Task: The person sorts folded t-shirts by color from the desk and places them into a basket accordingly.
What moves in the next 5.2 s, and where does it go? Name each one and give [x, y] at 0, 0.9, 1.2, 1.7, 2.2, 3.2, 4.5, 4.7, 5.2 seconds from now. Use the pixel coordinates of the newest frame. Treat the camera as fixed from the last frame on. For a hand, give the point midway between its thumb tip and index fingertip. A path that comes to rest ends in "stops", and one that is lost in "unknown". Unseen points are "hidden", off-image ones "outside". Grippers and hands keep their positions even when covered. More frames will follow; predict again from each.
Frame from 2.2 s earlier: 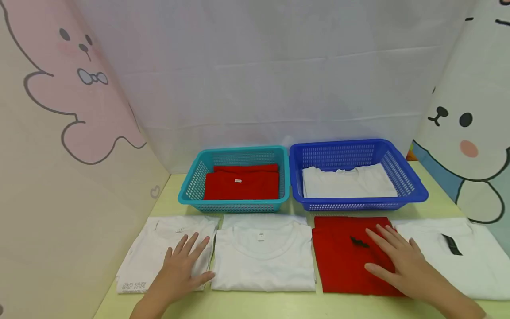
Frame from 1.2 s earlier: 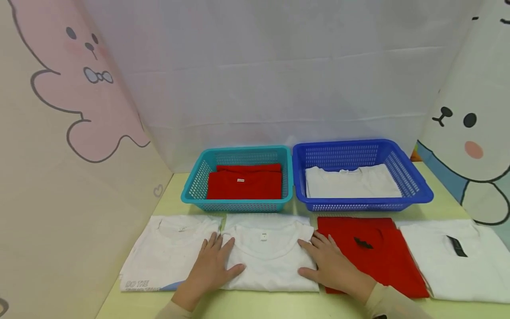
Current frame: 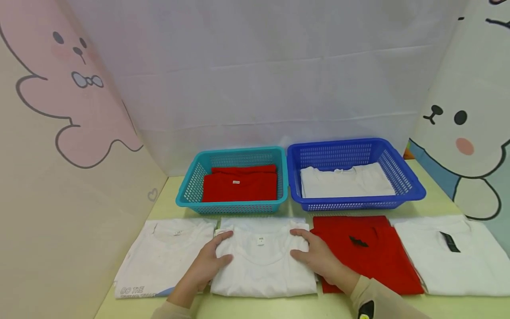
plain white t-shirt with white tag: [264, 256] [305, 229] [329, 195] [351, 166] [348, 167] [345, 177] stops
red t-shirt with black label: [363, 253] [363, 253] [363, 253] [363, 253] [363, 253] [363, 253] [361, 253] [360, 253] [335, 254]
left hand: [232, 244] [260, 215] [284, 183] [313, 156] [315, 160] [317, 167] [354, 256] [352, 257] [325, 256]
right hand: [289, 243] [336, 209] [360, 178] [374, 149] [369, 153] [364, 168] [357, 249] [356, 250] [331, 250]

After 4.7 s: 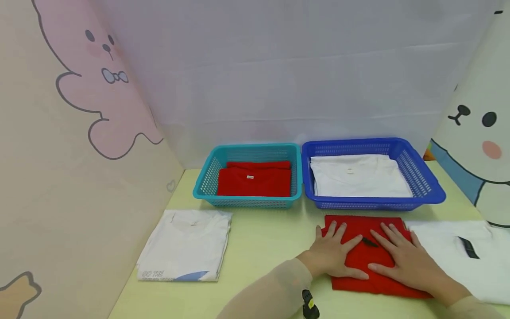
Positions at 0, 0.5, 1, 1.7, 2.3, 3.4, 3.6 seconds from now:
red t-shirt with black label: [374, 253] [349, 253] [309, 247] [300, 246] [301, 247] [306, 250] [307, 248]
left hand: [365, 256] [338, 254] [301, 250] [288, 244] [276, 238] [280, 235] [280, 233]
right hand: [370, 250] [345, 248] [308, 243] [305, 234] [322, 236] stops

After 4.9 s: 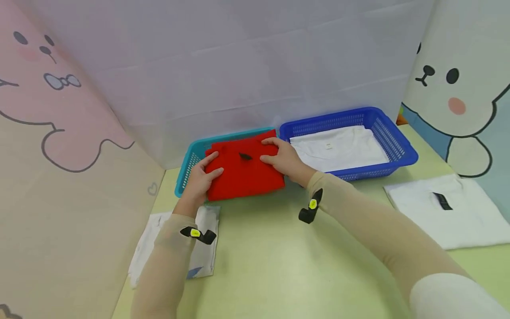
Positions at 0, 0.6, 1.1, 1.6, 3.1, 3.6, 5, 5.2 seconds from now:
white t-shirt with blue print: [175, 245] [175, 245] [175, 245] [175, 245] [179, 245] [180, 245] [244, 242] [259, 240]
left hand: [219, 159] [216, 155] [223, 165] [220, 164] [184, 241] [186, 242] [251, 237] [266, 234]
right hand: [259, 150] [248, 151] [251, 161] [246, 161] unknown

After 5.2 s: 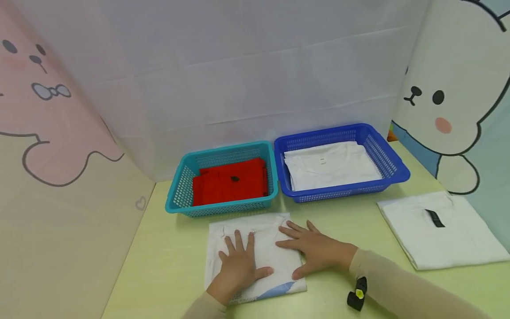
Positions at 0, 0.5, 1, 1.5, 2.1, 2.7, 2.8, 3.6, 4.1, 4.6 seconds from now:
white t-shirt with blue print: [253, 258] [288, 252] [292, 252] [292, 253] [292, 253] [295, 252] [295, 252] [322, 239] [334, 186] [342, 152]
left hand: [260, 251] [293, 246] [277, 241] [255, 243] [258, 240] [260, 239] [260, 239] [276, 227] [288, 180] [304, 143]
right hand: [282, 260] [316, 253] [320, 231] [321, 224] [313, 222] [311, 223] [311, 223] [345, 205] [359, 159] [365, 128]

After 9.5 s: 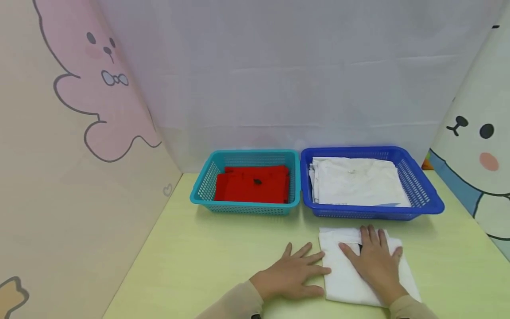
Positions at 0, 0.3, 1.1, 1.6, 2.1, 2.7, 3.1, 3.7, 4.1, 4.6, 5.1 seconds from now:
white t-shirt with black label: [367, 266] [341, 264] [311, 258] [309, 257] [310, 256] [310, 259] [312, 264] [316, 257] [330, 238] [342, 190] [349, 171]
left hand: [327, 282] [304, 279] [275, 275] [277, 269] [277, 241] [283, 243] [288, 248] [290, 243] [299, 222] [315, 177] [326, 161]
right hand: [351, 236] [328, 233] [301, 230] [302, 229] [335, 229] [331, 237] [325, 244] [331, 240] [348, 217] [359, 173] [364, 156]

